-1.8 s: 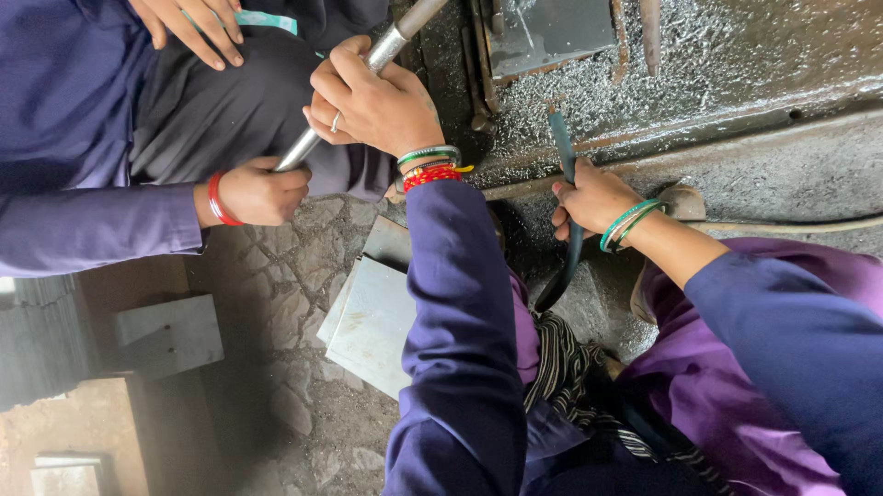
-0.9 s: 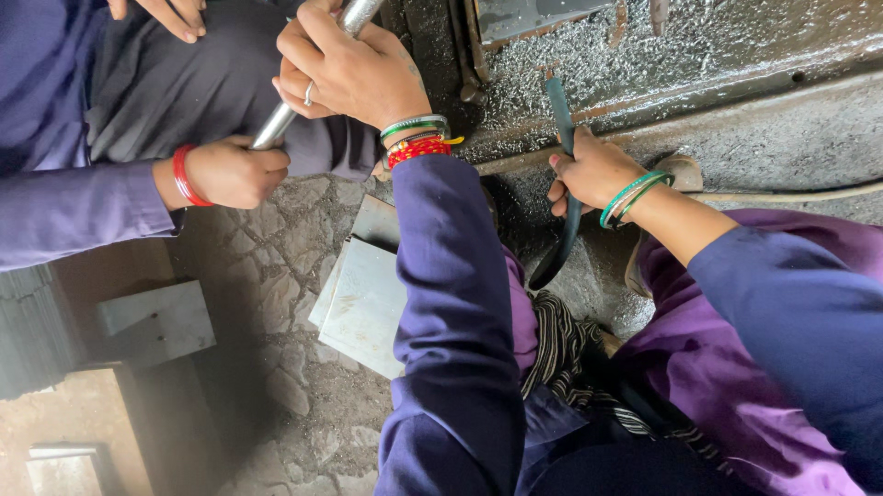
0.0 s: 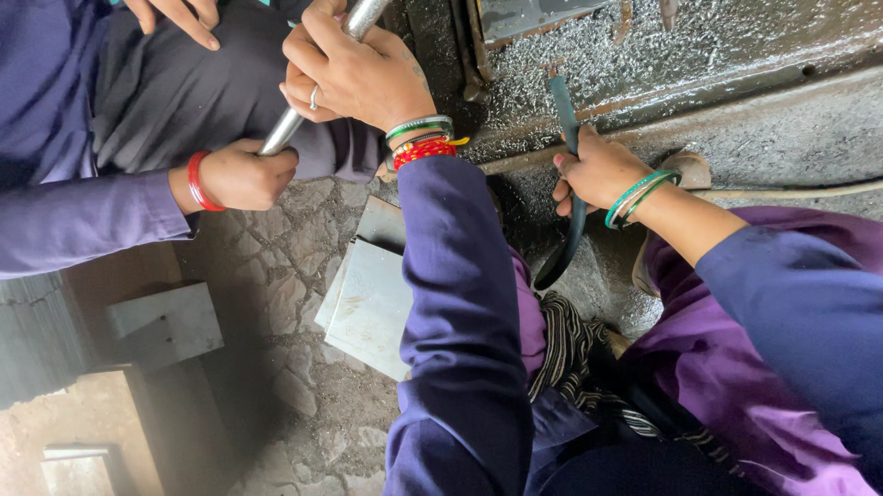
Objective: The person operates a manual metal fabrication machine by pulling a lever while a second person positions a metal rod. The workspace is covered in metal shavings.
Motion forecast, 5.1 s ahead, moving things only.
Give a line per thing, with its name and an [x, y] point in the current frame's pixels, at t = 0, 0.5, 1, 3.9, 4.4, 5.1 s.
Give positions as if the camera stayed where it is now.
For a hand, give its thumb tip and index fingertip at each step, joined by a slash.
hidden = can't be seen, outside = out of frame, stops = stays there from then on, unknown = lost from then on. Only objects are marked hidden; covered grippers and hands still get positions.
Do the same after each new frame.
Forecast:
long steel feed lever: [338, 45] [339, 50] [334, 60] hidden hidden [366, 72]
left hand: [360, 30]/[337, 7] [365, 34]/[338, 22] [367, 14]/[347, 24] unknown
right hand: [558, 157]/[569, 157] [566, 154]/[569, 142] [566, 154]/[567, 139] [559, 154]/[571, 117] [555, 155]/[568, 115] [552, 155]/[564, 121]

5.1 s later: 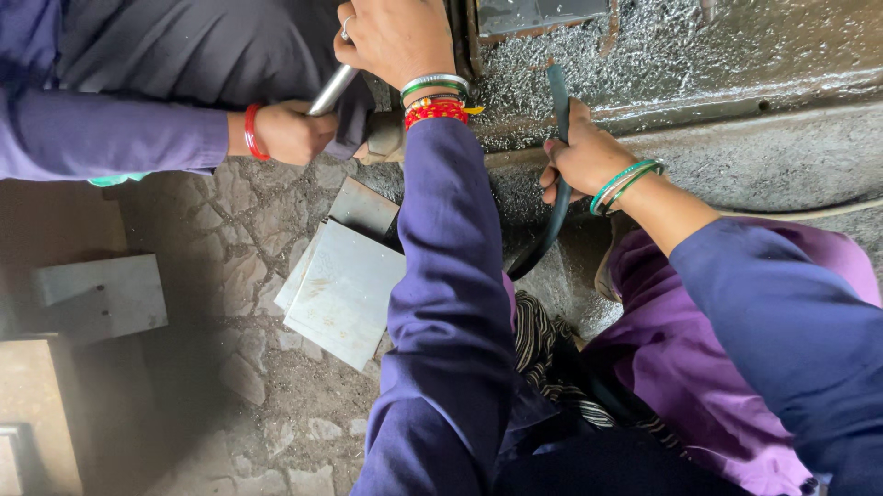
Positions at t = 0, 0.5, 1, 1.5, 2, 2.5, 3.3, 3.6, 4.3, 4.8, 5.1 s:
dark green coolant hose: [563, 186] [559, 188] [588, 195] [571, 196] [560, 182] [537, 191] [590, 186] [596, 198] [584, 191] [601, 188] [614, 186]
long steel feed lever: [379, 34] [385, 23] hidden hidden hidden [486, 89] stops
right hand: [548, 143]/[561, 114] [546, 143]/[559, 111] [580, 153]/[583, 148] [565, 184]/[594, 107] [555, 149]/[580, 93] [542, 170]/[552, 103] [589, 170]/[621, 95] [593, 179]/[621, 105] [580, 174]/[599, 96] [572, 138]/[600, 93] [575, 132]/[593, 96]

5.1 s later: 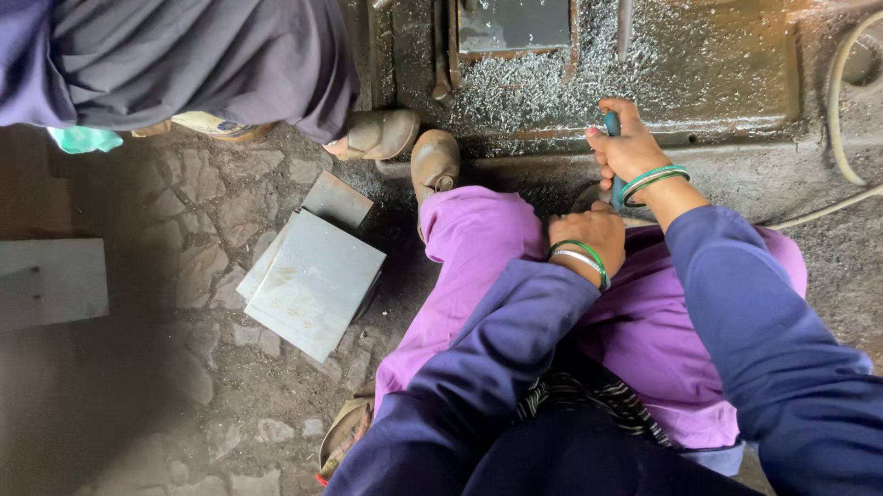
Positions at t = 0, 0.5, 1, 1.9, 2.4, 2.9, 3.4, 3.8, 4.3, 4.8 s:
dark green coolant hose: [617, 187] [617, 185] [610, 189] [613, 197] [614, 213] [609, 208] [612, 205] [615, 204] [605, 207] [636, 182]
left hand: [608, 237]/[597, 224] [610, 224]/[601, 223] [611, 234]/[599, 223] [737, 280]/[721, 235] outside outside outside outside [725, 442]/[765, 453] [600, 240]/[597, 227]
right hand: [585, 136]/[599, 109] [583, 131]/[596, 104] [579, 132]/[585, 103] [600, 118]/[612, 86] [604, 125]/[617, 94] [592, 131]/[603, 99] [594, 130]/[605, 98] [594, 128]/[605, 94] [595, 122]/[608, 94] [638, 95]/[655, 70]

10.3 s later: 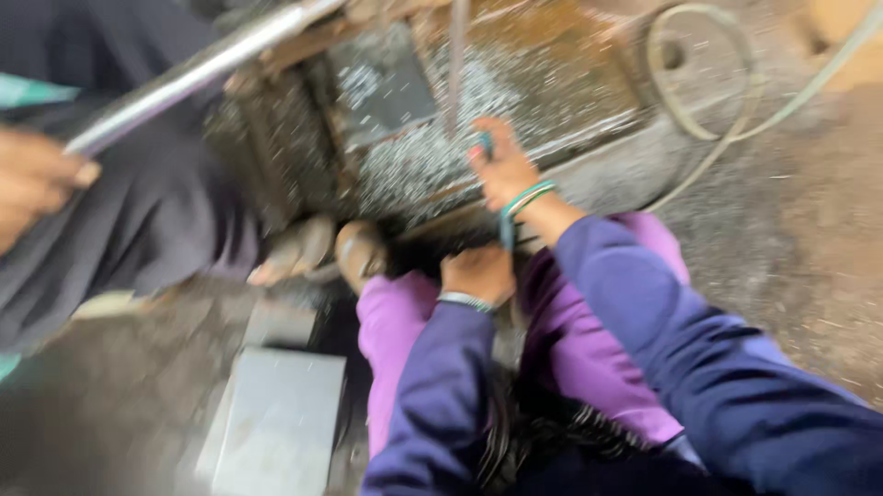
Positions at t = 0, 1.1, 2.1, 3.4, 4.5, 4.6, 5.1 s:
dark green coolant hose: [506, 225] [434, 211] [435, 224] [436, 236] stops
long steel feed lever: [255, 39] [255, 39] [255, 39] [203, 109] [256, 135] stops
left hand: [505, 273]/[495, 265] [434, 245]/[431, 247] [263, 117]/[198, 45] [263, 119]/[216, 87] [281, 118]/[263, 85] stops
right hand: [474, 151]/[479, 126] [415, 185]/[412, 193] [418, 179]/[417, 186] [416, 192]/[420, 202] stops

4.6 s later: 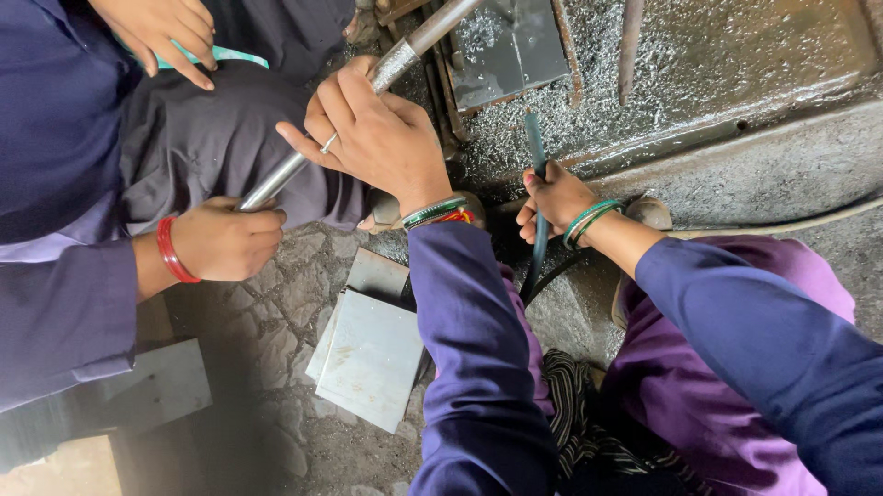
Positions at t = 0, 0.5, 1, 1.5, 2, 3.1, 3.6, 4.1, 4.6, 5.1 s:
dark green coolant hose: [541, 220] [541, 220] [544, 224] [546, 212] [553, 199] [554, 193] [558, 197] [550, 198] [549, 192] [545, 204]
right hand: [529, 174]/[530, 183] [528, 173]/[529, 182] [531, 175]/[531, 182] [530, 172]/[530, 176] [537, 163]/[538, 169] [537, 156]/[540, 161] [539, 157]/[542, 164] [534, 162]/[535, 165] [533, 158]/[534, 161] [528, 165]/[528, 170]

